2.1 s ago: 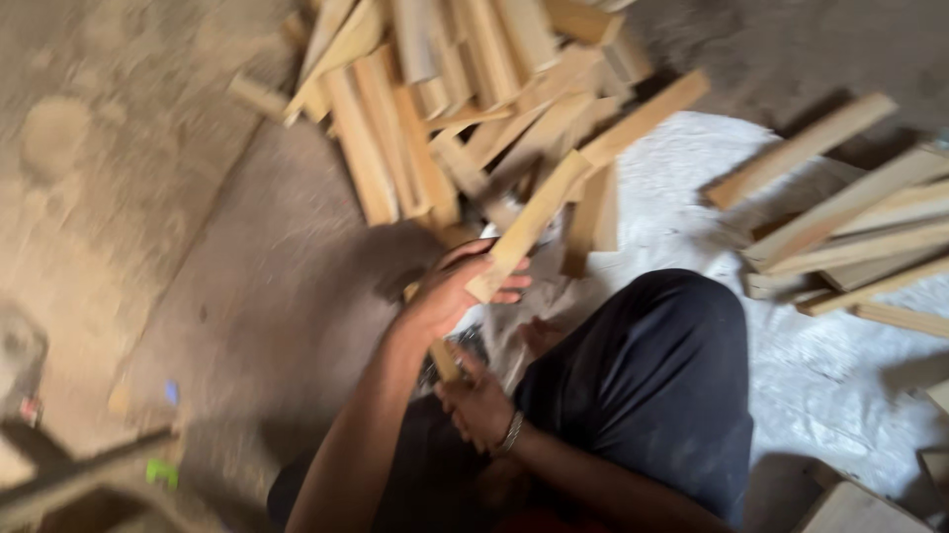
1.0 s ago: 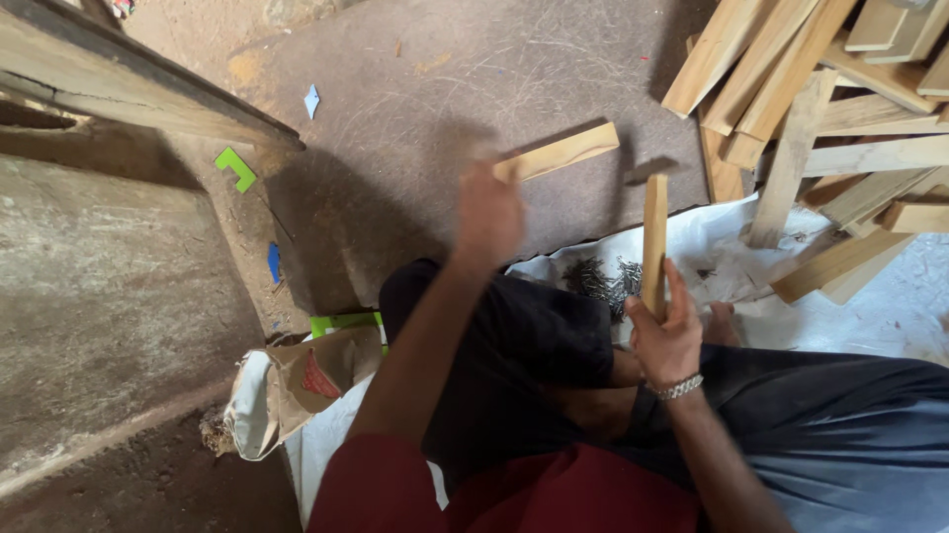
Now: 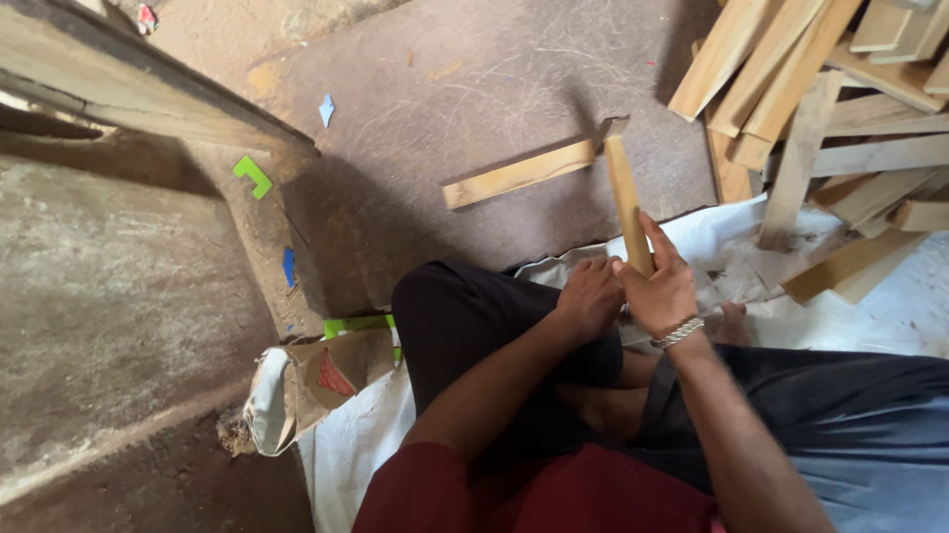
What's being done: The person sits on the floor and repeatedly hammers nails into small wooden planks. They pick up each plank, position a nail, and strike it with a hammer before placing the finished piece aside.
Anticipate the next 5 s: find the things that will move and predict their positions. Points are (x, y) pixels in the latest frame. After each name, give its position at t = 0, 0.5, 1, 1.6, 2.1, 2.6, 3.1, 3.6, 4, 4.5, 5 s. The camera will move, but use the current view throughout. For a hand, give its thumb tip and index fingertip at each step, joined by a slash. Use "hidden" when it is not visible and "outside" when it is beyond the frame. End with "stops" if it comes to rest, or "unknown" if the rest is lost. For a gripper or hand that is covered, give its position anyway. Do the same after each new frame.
hammer with wooden handle: (626, 200) (665, 227) (671, 228) (674, 221) (663, 157) (663, 141) (682, 128) (666, 213) (665, 243) (673, 232) (635, 222)
pale wooden plank with dark grain: (519, 173) (519, 173) (519, 173) (519, 173) (519, 173) (519, 173) (519, 173) (519, 173) (556, 155) (550, 166) (528, 186)
left hand: (621, 300)/(622, 284) (630, 288)/(633, 284) (580, 149)/(582, 142) (593, 133)/(600, 121) (593, 143)/(581, 95) (595, 145)/(576, 91) (585, 146)/(565, 92) (580, 151)/(572, 103) (612, 136)/(601, 101) (492, 160)/(471, 150) (625, 321)/(634, 302)
right hand: (618, 250)/(653, 204) (654, 288)/(677, 243) (666, 279)/(675, 242) (675, 263)/(673, 234) (656, 235)/(687, 187) (659, 235)/(688, 191) (667, 229)/(708, 184) (653, 283)/(685, 236) (646, 306)/(676, 263) (653, 294)/(685, 250) (624, 283)/(653, 231)

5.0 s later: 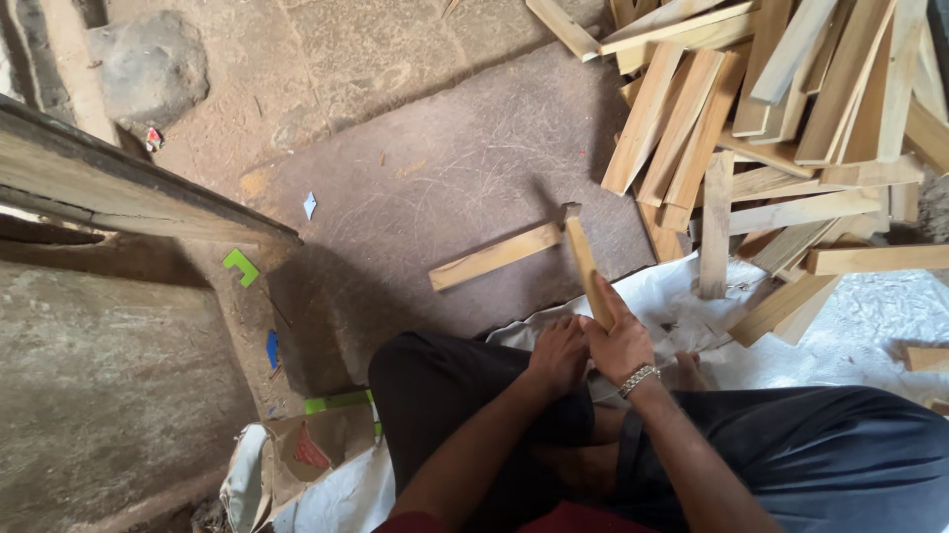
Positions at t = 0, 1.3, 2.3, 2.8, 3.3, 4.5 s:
hammer with wooden handle: (584, 264) (629, 278) (632, 273) (628, 270) (593, 215) (580, 234)
left hand: (591, 357)/(597, 338) (566, 294)/(562, 290) (548, 199)/(552, 194) (549, 203)/(554, 194) (550, 209)/(535, 171) (539, 214)/(517, 169)
right hand: (581, 318)/(601, 271) (622, 324)/(642, 288) (625, 320)/(643, 286) (619, 318)/(640, 283) (600, 289)/(620, 244) (589, 302)/(597, 253)

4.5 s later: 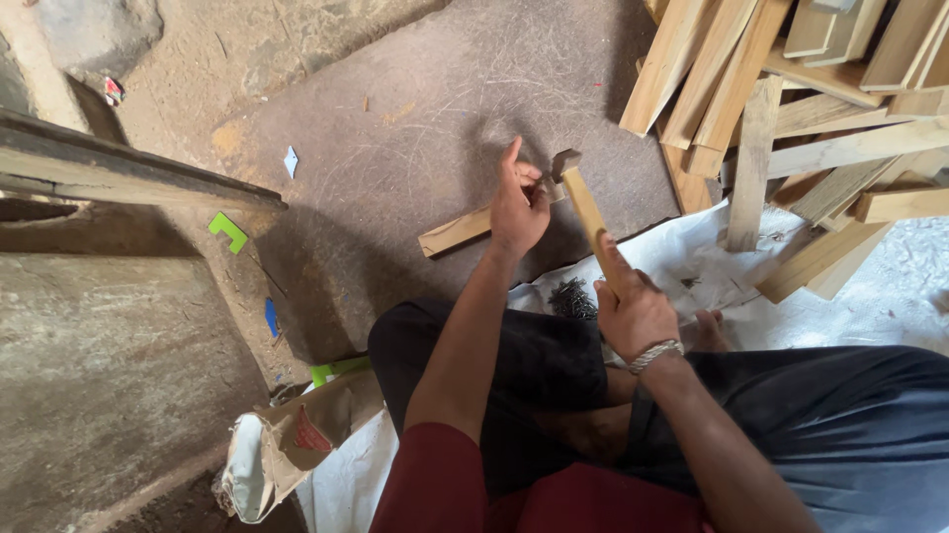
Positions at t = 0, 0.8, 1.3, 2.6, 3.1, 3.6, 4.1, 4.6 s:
hammer with wooden handle: (587, 215) (634, 244) (645, 234) (627, 241) (597, 247) (605, 303) (593, 277) (571, 251)
pale wooden plank with dark grain: (489, 221) (595, 143) outside outside outside outside hidden hidden
orange-tan wooden plank: (904, 204) (904, 204) (904, 204) (904, 204) outside (723, 219) (490, 195) (442, 228)
left hand: (541, 188)/(513, 138) (580, 177)/(580, 145) outside outside outside (697, 240)/(697, 232) (447, 206)/(446, 182) (575, 340)/(579, 321)
right hand: (598, 290)/(607, 236) (619, 302)/(638, 263) (620, 309)/(628, 274) (658, 295)/(644, 285) (659, 296)/(637, 292) (607, 310)/(587, 311) (584, 324)/(582, 317) (576, 307)/(594, 274)

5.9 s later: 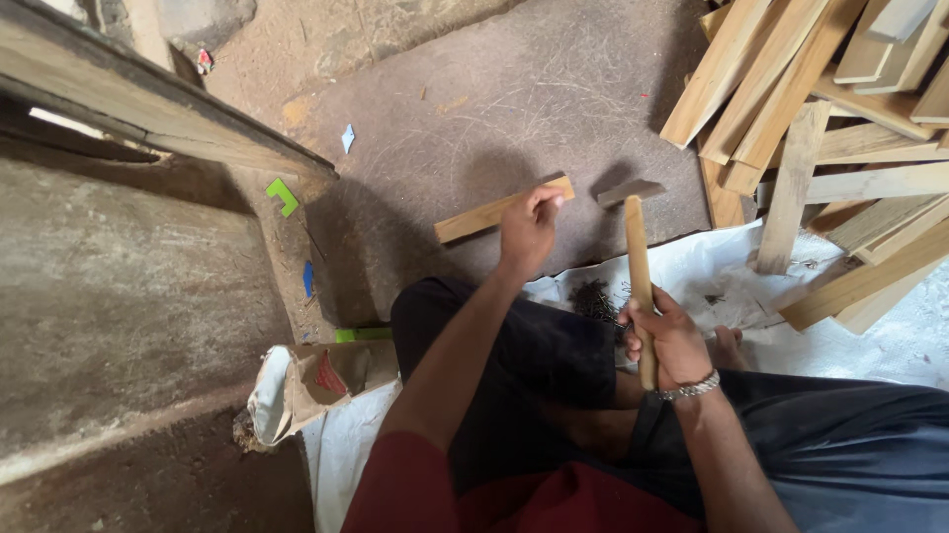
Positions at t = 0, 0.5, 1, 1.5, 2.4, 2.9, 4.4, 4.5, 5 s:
hammer with wooden handle: (639, 259) (641, 248) (642, 248) (610, 196) (619, 165) (614, 224) (612, 229) (616, 245) (637, 246)
left hand: (556, 201)/(560, 196) (561, 172)/(566, 164) (562, 172)/(567, 163) (567, 180)/(554, 143) (558, 181)/(534, 137) (554, 186)/(538, 143) (622, 331)/(627, 316) (625, 325)/(633, 313) (628, 325)/(631, 319)
right hand: (632, 302)/(626, 289) (650, 288)/(631, 279) (648, 287)/(643, 264) (608, 269)/(637, 225) (612, 260)/(651, 216) (611, 290)/(643, 244) (617, 290)/(634, 240) (620, 302)/(642, 254) (632, 308)/(662, 265)

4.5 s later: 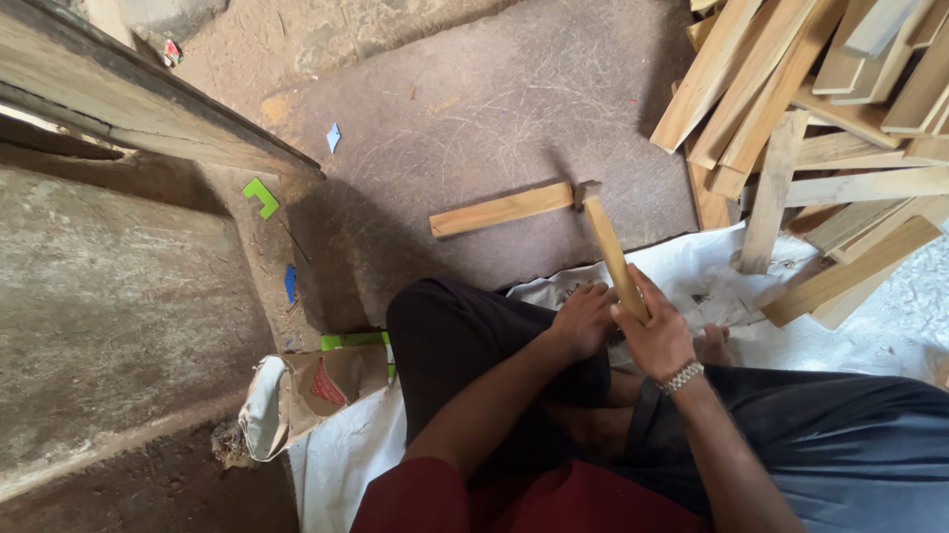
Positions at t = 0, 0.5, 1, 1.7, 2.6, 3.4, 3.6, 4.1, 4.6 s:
hammer with wooden handle: (609, 249) (630, 250) (630, 249) (630, 245) (611, 219) (592, 215) (614, 186) (621, 254) (630, 255)
orange-tan wooden plank: (501, 209) (501, 209) (501, 209) (501, 209) (501, 209) (501, 209) (501, 209) (501, 209) (576, 153)
left hand: (615, 327)/(622, 315) (619, 327)/(622, 321) (559, 242)/(562, 229) (558, 182)/(560, 171) (559, 191)/(555, 160) (558, 195)/(538, 149) (554, 194)/(532, 145) (549, 193)/(537, 159) (582, 185)/(585, 155)
right hand: (614, 305)/(635, 258) (626, 310)/(652, 268) (623, 309)/(650, 268) (625, 305)/(651, 265) (612, 289)/(637, 245) (599, 284)/(614, 238) (612, 270)/(639, 228) (610, 321)/(641, 279) (613, 313)/(628, 285)

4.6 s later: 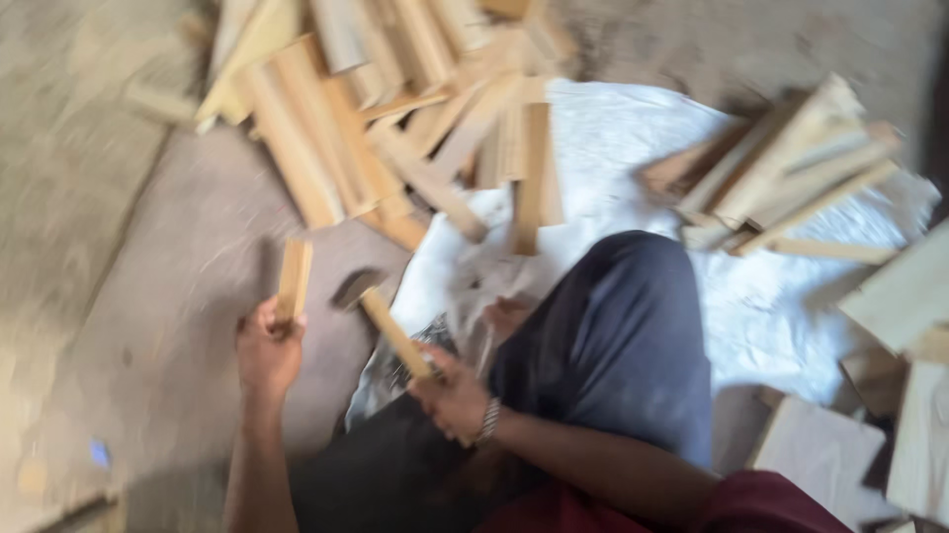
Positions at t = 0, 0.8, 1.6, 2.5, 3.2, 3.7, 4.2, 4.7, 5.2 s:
hammer with wooden handle: (391, 329) (401, 308) (416, 370) (351, 367) (363, 359) (396, 350) (395, 341) (395, 344) (333, 361)
orange-tan wooden plank: (292, 284) (727, 125) (727, 125) hidden hidden hidden hidden hidden hidden
golden-brown wooden plank: (531, 178) (549, 142) (418, 254) (289, 389) stops
left hand: (305, 318)/(284, 295) (569, 197)/(542, 164) (392, 307)/(392, 284) (447, 415)/(440, 399) (438, 408)/(431, 398) (343, 388)/(334, 380) (298, 337)/(292, 329) (297, 334)/(290, 325) (301, 335)/(280, 327)
right hand: (418, 386)/(417, 345) (419, 397)/(413, 379) (414, 397)/(411, 366) (395, 421)/(381, 367) (405, 413)/(396, 357) (420, 399)/(413, 355) (416, 391)/(411, 345) (410, 373)/(411, 336) (376, 401)/(348, 362)

